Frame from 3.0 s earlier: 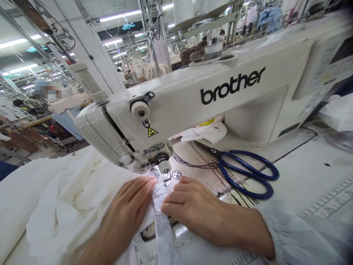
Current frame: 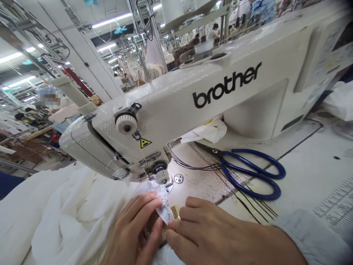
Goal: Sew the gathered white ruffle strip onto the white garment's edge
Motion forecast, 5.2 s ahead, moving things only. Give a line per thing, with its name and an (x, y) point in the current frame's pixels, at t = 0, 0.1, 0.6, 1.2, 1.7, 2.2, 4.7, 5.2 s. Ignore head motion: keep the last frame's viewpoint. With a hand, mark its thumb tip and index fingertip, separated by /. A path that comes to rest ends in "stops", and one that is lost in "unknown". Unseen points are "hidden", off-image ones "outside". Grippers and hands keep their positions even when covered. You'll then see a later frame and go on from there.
blue-handled scissors: (238, 164) (238, 164) (238, 164) (238, 164) (238, 164) (238, 164) (240, 166) (291, 235)
white ruffle strip: (166, 211) (165, 212) (168, 211) (164, 218) (168, 219) (171, 219) hidden outside
white garment: (83, 217) (82, 218) (82, 218) (81, 217) (77, 216) (78, 216) (79, 223) (79, 223)
left hand: (155, 219)/(163, 204) (153, 217)/(162, 203) (158, 212)/(167, 201) (156, 215)/(158, 195) (152, 205)/(158, 200) (148, 207)/(160, 199) unknown
right hand: (179, 234)/(180, 244) (180, 236)/(184, 246) (183, 235)/(183, 242) outside/(159, 246) outside outside (280, 202)/(259, 181) outside/(277, 216)

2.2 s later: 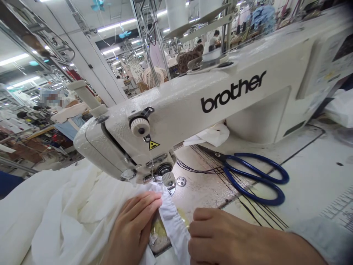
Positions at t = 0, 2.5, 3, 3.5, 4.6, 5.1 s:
blue-handled scissors: (242, 168) (244, 171) (297, 242) outside outside outside
white ruffle strip: (174, 222) hidden outside outside outside outside
right hand: outside (285, 207)/(263, 186) outside/(282, 221) unknown

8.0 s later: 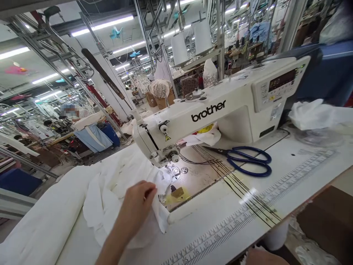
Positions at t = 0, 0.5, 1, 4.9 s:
white ruffle strip: hidden hidden outside (184, 202)
white garment: (121, 195) (137, 194) (135, 197) (136, 208)
left hand: (157, 189)/(159, 196) (123, 152)/(121, 152) (90, 210)/(99, 193) (166, 196)/(175, 214)

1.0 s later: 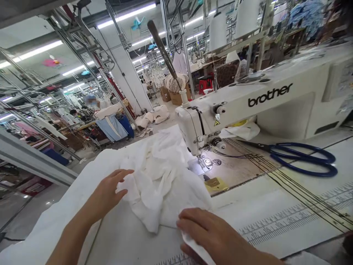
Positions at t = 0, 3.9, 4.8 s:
white ruffle strip: (196, 249) (233, 188) (227, 193)
white garment: (163, 180) (184, 184) (202, 210)
left hand: (129, 185)/(135, 171) (213, 179)/(218, 199) (205, 168)/(199, 176)
right hand: (181, 239)/(177, 224) (249, 226)/(234, 227) (263, 208)/(235, 205)

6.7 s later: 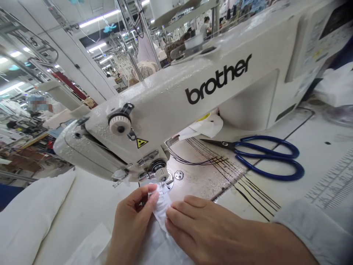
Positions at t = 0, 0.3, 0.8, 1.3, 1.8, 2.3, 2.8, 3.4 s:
white garment: (152, 247) (151, 246) (153, 246) (156, 245) (147, 242) (145, 244) (148, 242) (147, 249)
left hand: (159, 193)/(154, 190) (160, 197)/(153, 188) (160, 194)/(152, 190) (158, 189)/(156, 189) (153, 182)/(152, 189) unknown
right hand: (184, 241)/(172, 226) (182, 238)/(175, 233) (184, 235)/(176, 229) (185, 228)/(175, 223) (182, 237)/(169, 211) (184, 239)/(168, 208) (182, 239)/(168, 208) (190, 233)/(168, 211)

